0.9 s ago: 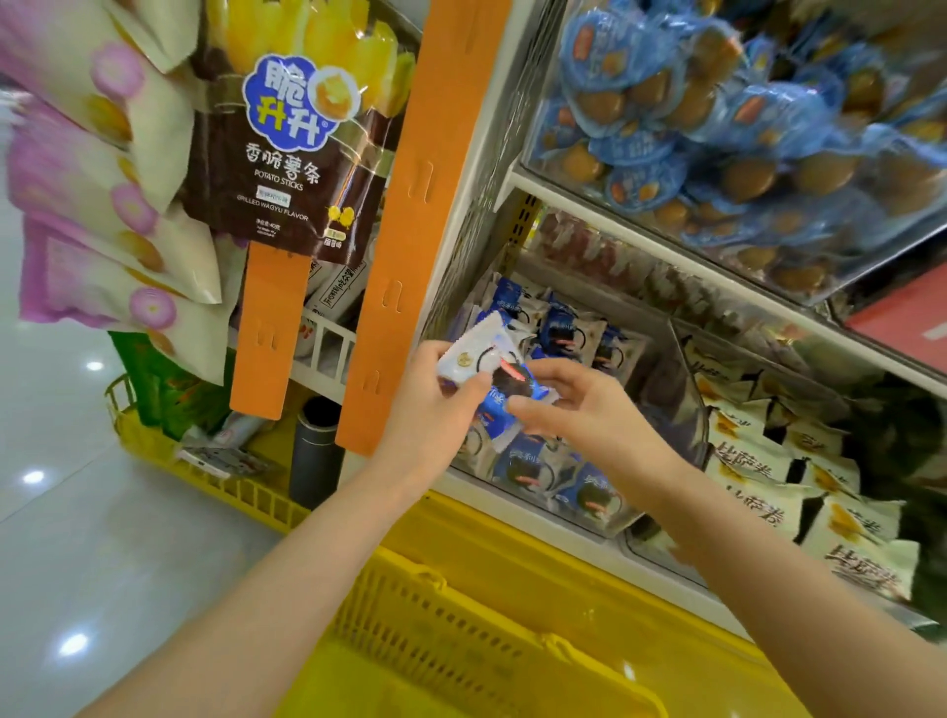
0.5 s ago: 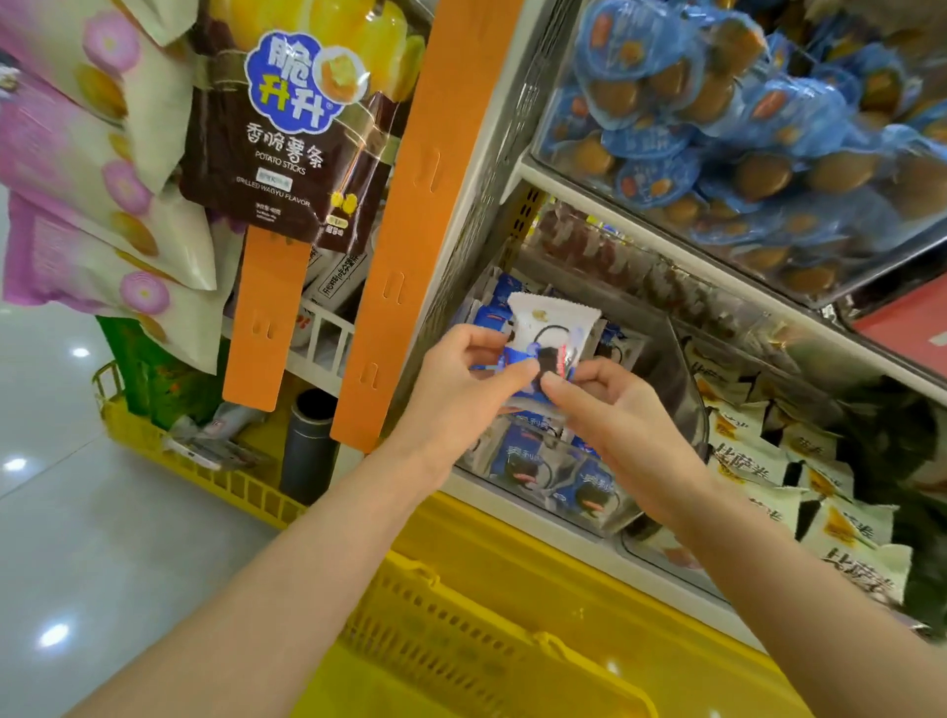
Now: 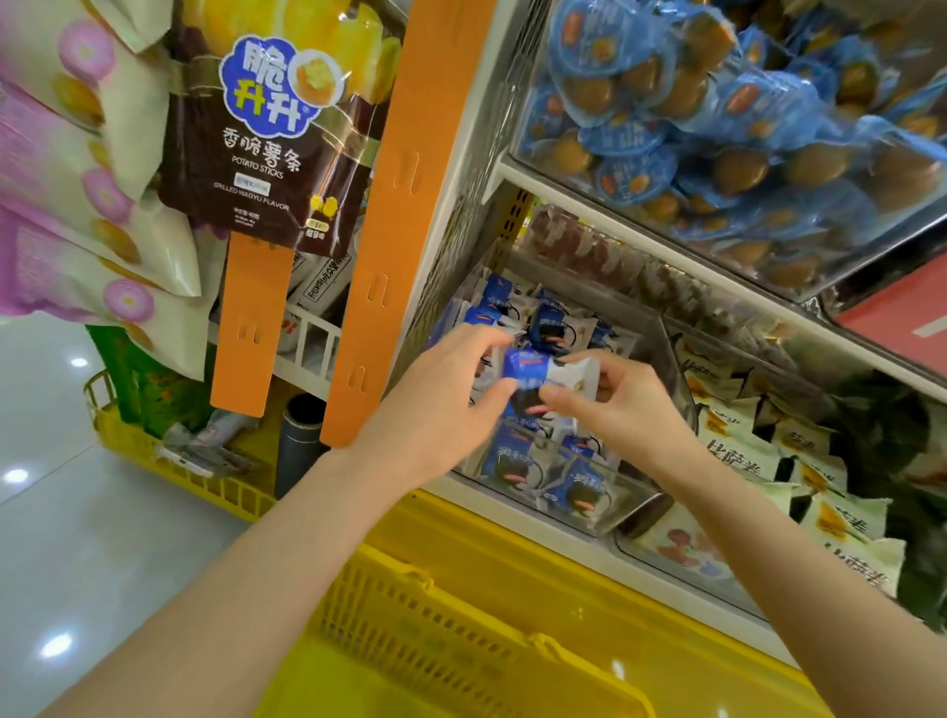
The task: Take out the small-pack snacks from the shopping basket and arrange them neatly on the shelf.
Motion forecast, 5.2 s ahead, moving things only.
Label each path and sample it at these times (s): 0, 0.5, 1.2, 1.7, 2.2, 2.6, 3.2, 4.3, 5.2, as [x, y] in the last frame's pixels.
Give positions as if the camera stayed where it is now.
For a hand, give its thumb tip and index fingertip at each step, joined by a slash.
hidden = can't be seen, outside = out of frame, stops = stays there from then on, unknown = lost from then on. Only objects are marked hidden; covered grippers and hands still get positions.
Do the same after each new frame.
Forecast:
blue and white snack pack: [545, 382] [485, 342] [481, 352] stops
blue and white snack pack: hidden hidden hidden outside outside outside outside outside [525, 470]
bunch of blue and white snack packs: hidden hidden hidden outside outside outside outside outside [747, 441]
left hand: [513, 376]/[520, 324] [486, 400]/[491, 401] [409, 511]/[425, 489] [232, 633]/[235, 612] [370, 716]/[368, 653] outside outside outside [493, 456]/[505, 420]
right hand: [537, 381]/[545, 369] [485, 342]/[499, 327] [520, 555]/[511, 516] outside outside outside outside outside [658, 426]/[686, 416]

